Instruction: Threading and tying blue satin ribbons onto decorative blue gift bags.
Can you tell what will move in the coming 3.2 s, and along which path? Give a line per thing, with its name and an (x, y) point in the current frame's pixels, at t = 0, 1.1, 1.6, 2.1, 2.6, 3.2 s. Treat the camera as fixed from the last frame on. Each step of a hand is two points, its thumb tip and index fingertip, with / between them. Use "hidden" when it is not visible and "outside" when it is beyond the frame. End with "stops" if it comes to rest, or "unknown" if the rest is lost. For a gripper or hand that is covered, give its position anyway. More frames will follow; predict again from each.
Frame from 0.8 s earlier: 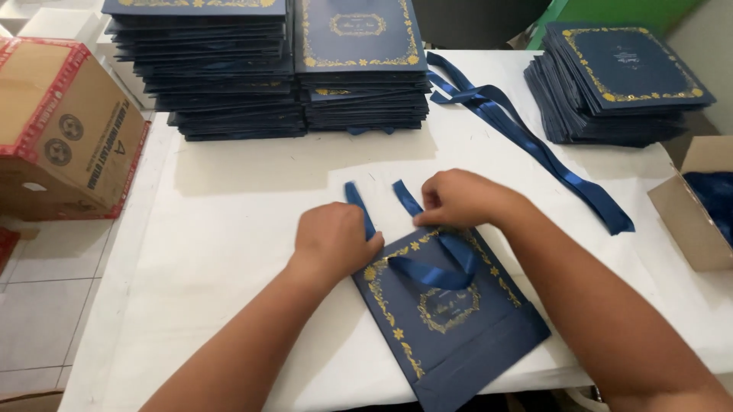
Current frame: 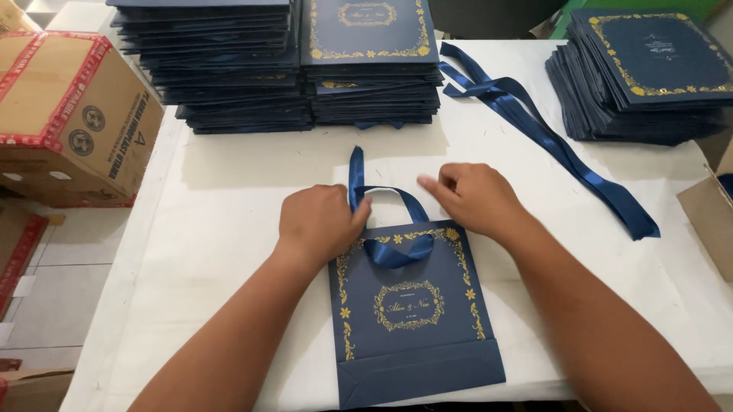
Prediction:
blue satin ribbon: (399, 252) (396, 237) (390, 243) (391, 243) (386, 232) (385, 230)
left hand: (370, 195)/(338, 206) (368, 210)/(333, 225) (356, 200)/(347, 203) (368, 184)/(348, 183) (362, 140)/(367, 138) (370, 138)/(381, 152)
right hand: (422, 184)/(441, 196) (431, 207)/(449, 219) (416, 186)/(426, 189) (411, 185)/(421, 183) (399, 143)/(397, 143) (385, 145)/(388, 152)

